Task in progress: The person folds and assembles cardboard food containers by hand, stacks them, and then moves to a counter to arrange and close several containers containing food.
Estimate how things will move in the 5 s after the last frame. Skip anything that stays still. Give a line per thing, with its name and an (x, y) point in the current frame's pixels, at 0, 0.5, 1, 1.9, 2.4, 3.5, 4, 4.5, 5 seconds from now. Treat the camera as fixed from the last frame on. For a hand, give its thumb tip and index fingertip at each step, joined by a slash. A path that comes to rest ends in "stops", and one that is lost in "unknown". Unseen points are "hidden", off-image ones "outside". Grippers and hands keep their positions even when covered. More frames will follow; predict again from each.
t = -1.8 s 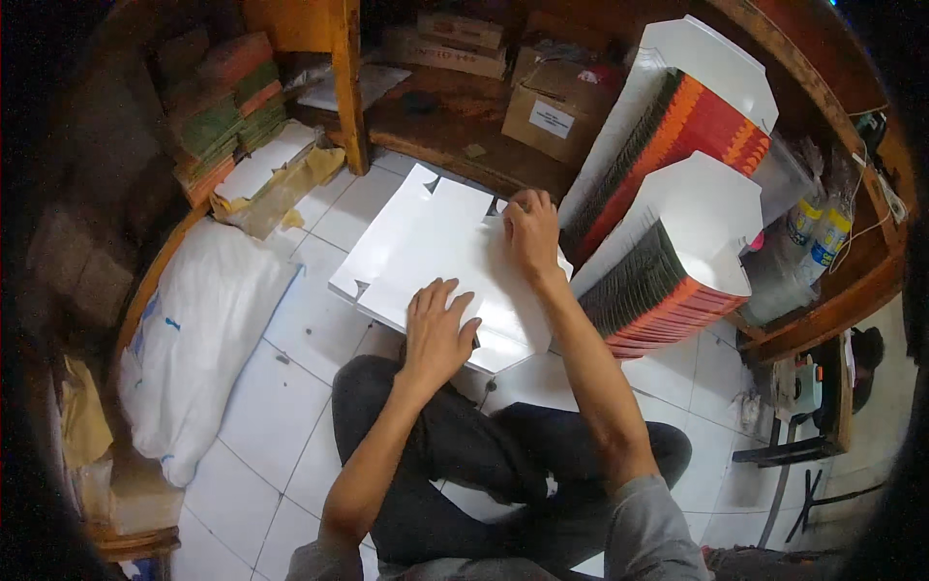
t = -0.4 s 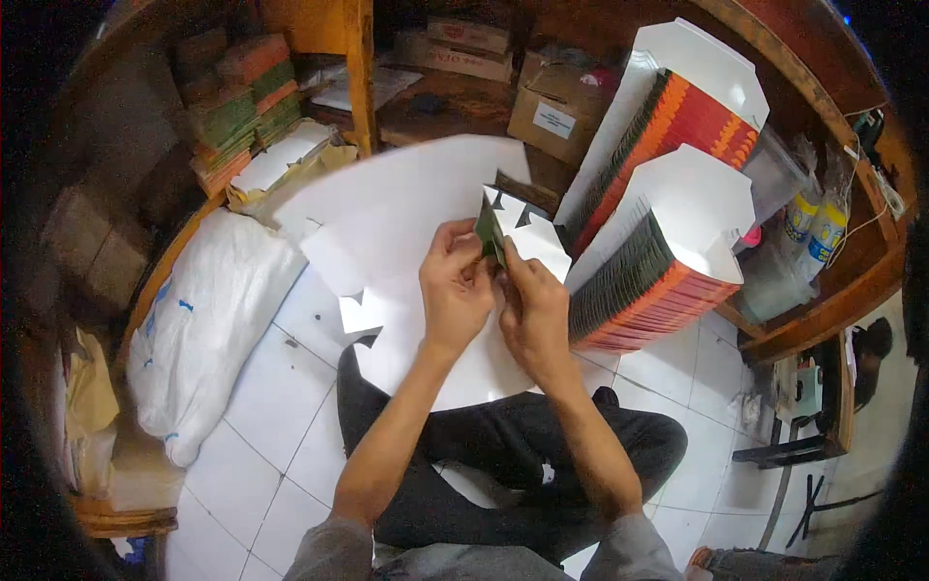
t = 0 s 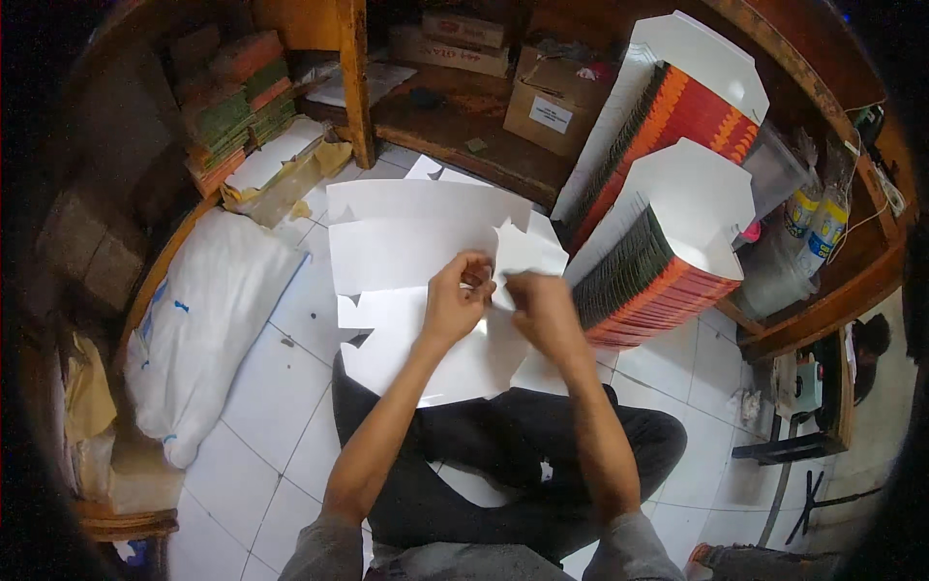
red and green cardboard food box with white inside: (428, 283) (434, 301) (432, 301) (430, 298) (428, 298) (432, 387) (416, 289) (446, 284) (451, 280)
left hand: (491, 286)/(488, 264) (497, 289)/(489, 266) (493, 286)/(493, 263) (497, 298)/(499, 267) (506, 296)/(496, 261) (468, 301)/(453, 279) (506, 289)/(498, 273) (502, 316)/(510, 274) (504, 320)/(505, 299)
right hand: (521, 293)/(514, 276) (521, 261)/(520, 255) (519, 280)/(516, 270) (455, 271)/(449, 244) (429, 244)/(403, 220) (508, 309)/(512, 284) (520, 322)/(514, 278) (525, 253)/(530, 237) (534, 289)/(533, 280)

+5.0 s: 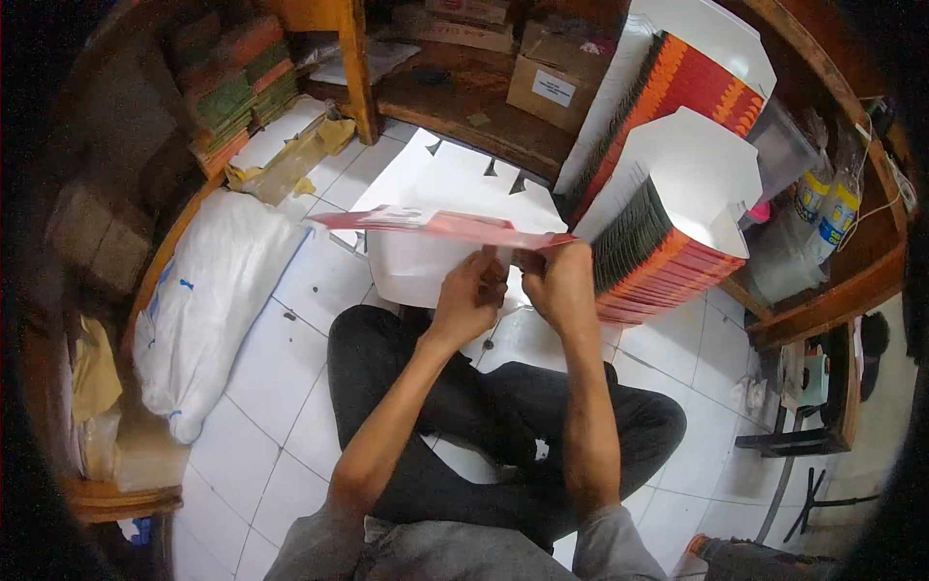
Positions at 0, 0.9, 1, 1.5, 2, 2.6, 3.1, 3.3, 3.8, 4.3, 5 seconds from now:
red and green cardboard food box with white inside: (443, 250) (691, 121) (723, 120) (700, 171) (712, 170) (704, 169) (703, 172) (704, 170) (703, 182) (699, 183) (687, 184)
left hand: (498, 292)/(498, 270) (616, 289)/(617, 288) (628, 212)/(624, 209) (631, 178)/(621, 174) (632, 178)/(625, 173) (653, 184)/(648, 178) (648, 219)/(648, 204) (641, 214)/(644, 202) (638, 206)/(643, 202) (657, 240)/(666, 216) (649, 236)/(648, 219)
right hand: (525, 259)/(524, 250) (714, 177)/(731, 163) (728, 182)/(740, 167) (732, 226)/(739, 215) (667, 155)/(683, 161) (665, 173)/(682, 186) (673, 209)/(688, 219) (661, 212)/(677, 220) (648, 208)/(658, 224) (739, 218)/(741, 232) (724, 227)/(724, 233)

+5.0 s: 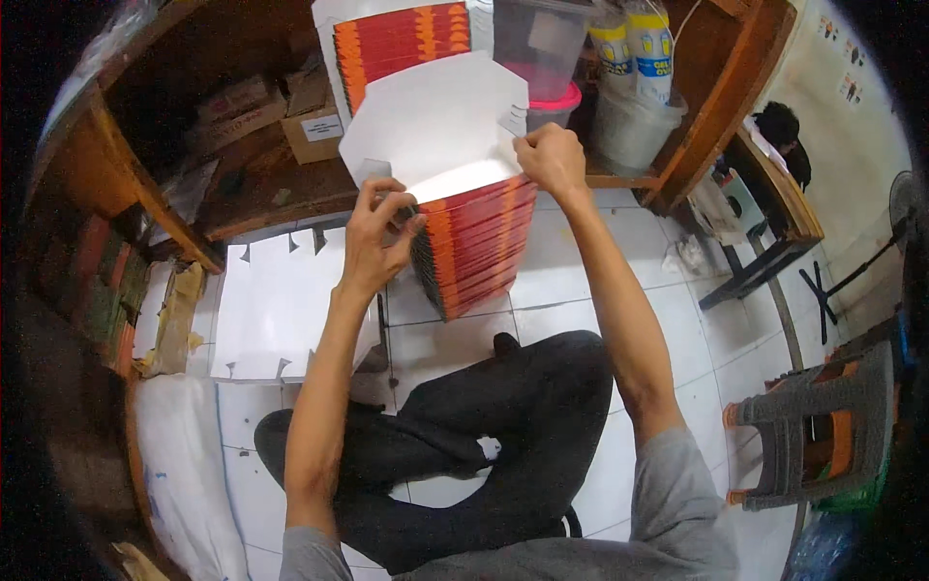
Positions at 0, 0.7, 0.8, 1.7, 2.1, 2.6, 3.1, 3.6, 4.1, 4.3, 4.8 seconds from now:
red and green cardboard food box with white inside: (443, 138) (428, 140) (427, 138) (409, 129) stops
red and green cardboard food box with white inside: (290, 305) (290, 305) (290, 305) (277, 312) (254, 316) (216, 402) (247, 367) (262, 368) (264, 389) (263, 387) (180, 351)
stack of nested red cardboard boxes: (467, 244) (447, 231) (448, 228) (419, 227) stops
left hand: (425, 216)/(413, 202) (408, 254)/(394, 239) (404, 251)/(391, 236) (326, 353)/(308, 333) (319, 348)/(293, 328) (203, 376)/(190, 357) (289, 333)/(280, 311) (322, 340)/(296, 304) (314, 335)/(306, 318) (319, 338)/(306, 324) (168, 414)/(183, 351)
right hand: (520, 144)/(528, 148) (498, 218)/(486, 231) (496, 218)/(485, 230) (317, 247)/(313, 227) (297, 270)/(283, 263) (267, 342)/(252, 316) (318, 336)/(302, 313) (295, 262)/(284, 255) (296, 330)/(276, 317) (256, 368)/(236, 349) (233, 335)/(203, 322)

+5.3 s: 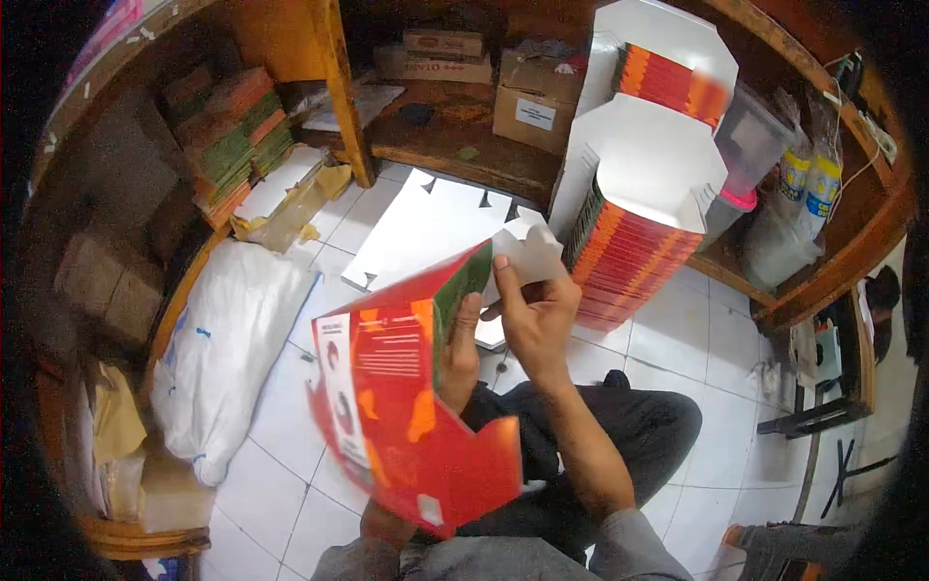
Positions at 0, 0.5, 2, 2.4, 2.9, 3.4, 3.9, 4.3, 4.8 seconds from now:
red and green cardboard food box with white inside: (414, 385) (404, 297) (427, 289) (656, 109) (654, 152) (656, 143) (652, 147) stops
left hand: (446, 300)/(427, 283) (448, 289)/(438, 277) (474, 308)/(469, 285) (557, 232)/(559, 235) (569, 168)/(571, 166) (570, 166)/(571, 165) (584, 155)/(581, 154) (584, 205)/(584, 194) (581, 204)/(585, 194)
right hand: (479, 276)/(488, 241) (490, 327)/(484, 266) (469, 284)/(475, 253) (672, 169)/(688, 148) (693, 202)/(694, 187) (602, 143)/(612, 143) (593, 152)/(615, 161) (603, 194)/(627, 195) (591, 199)/(619, 200)

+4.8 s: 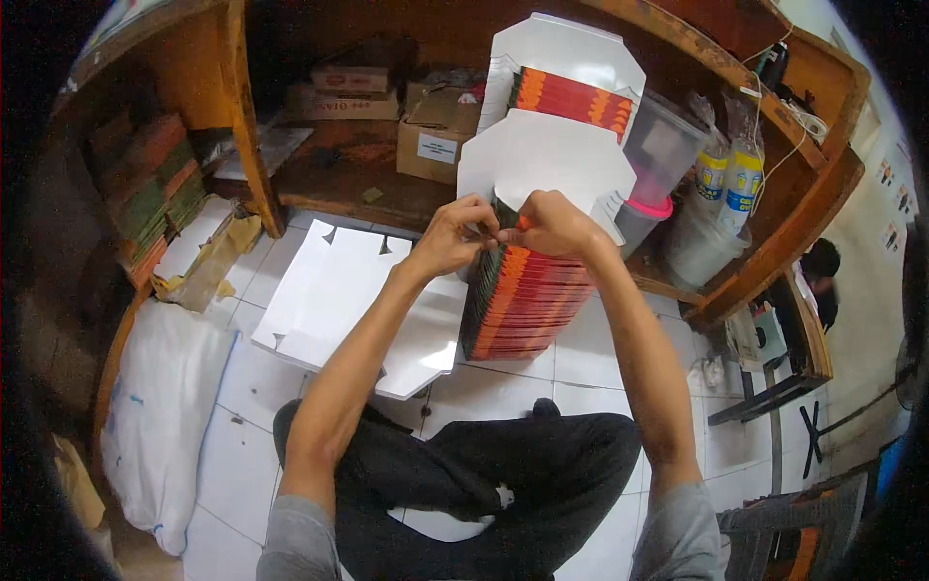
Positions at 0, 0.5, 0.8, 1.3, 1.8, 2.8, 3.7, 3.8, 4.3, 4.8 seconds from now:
red and green cardboard food box with white inside: (549, 182) (553, 191) (556, 192) (551, 192) (531, 191) stops
red and green cardboard food box with white inside: (356, 305) (356, 305) (356, 305) (356, 305) (355, 302) (356, 299) (289, 357) (338, 337) (351, 338) (354, 372)
left hand: (490, 243)/(493, 232) (486, 234)/(488, 226) (497, 247)/(505, 222) (500, 253)/(507, 229) (383, 335)/(370, 294) (371, 348)/(346, 309) (352, 330)/(349, 324) (402, 324)/(392, 320) (403, 331)/(398, 306) (404, 330)/(393, 306)
right hand: (499, 236)/(530, 234) (482, 231)/(506, 238) (587, 193)/(600, 204) (604, 206)/(614, 212) (410, 269)/(416, 249) (393, 268)/(387, 261) (385, 346)/(372, 314) (412, 338)/(410, 313) (428, 256)/(420, 243) (415, 315)/(407, 307)

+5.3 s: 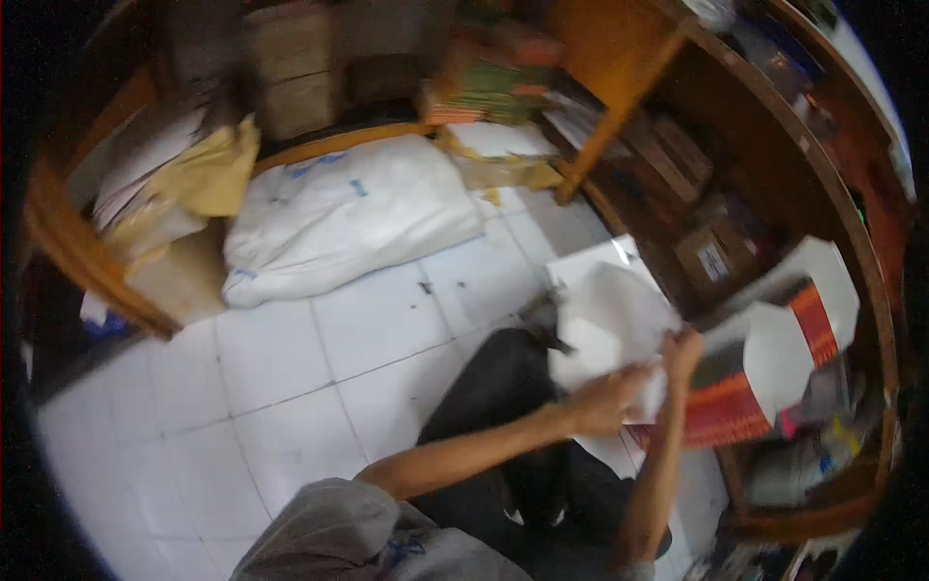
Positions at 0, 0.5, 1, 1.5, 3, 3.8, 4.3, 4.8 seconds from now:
red and green cardboard food box with white inside: (613, 327) (581, 327) hidden hidden hidden hidden hidden hidden
left hand: (623, 408)/(640, 367) (306, 555)/(245, 518) (312, 548)/(256, 513) (321, 545)/(268, 512) unknown
right hand: (663, 332)/(667, 329) (490, 128)/(493, 112) (334, 260)/(316, 225) (374, 269)/(352, 227) unknown

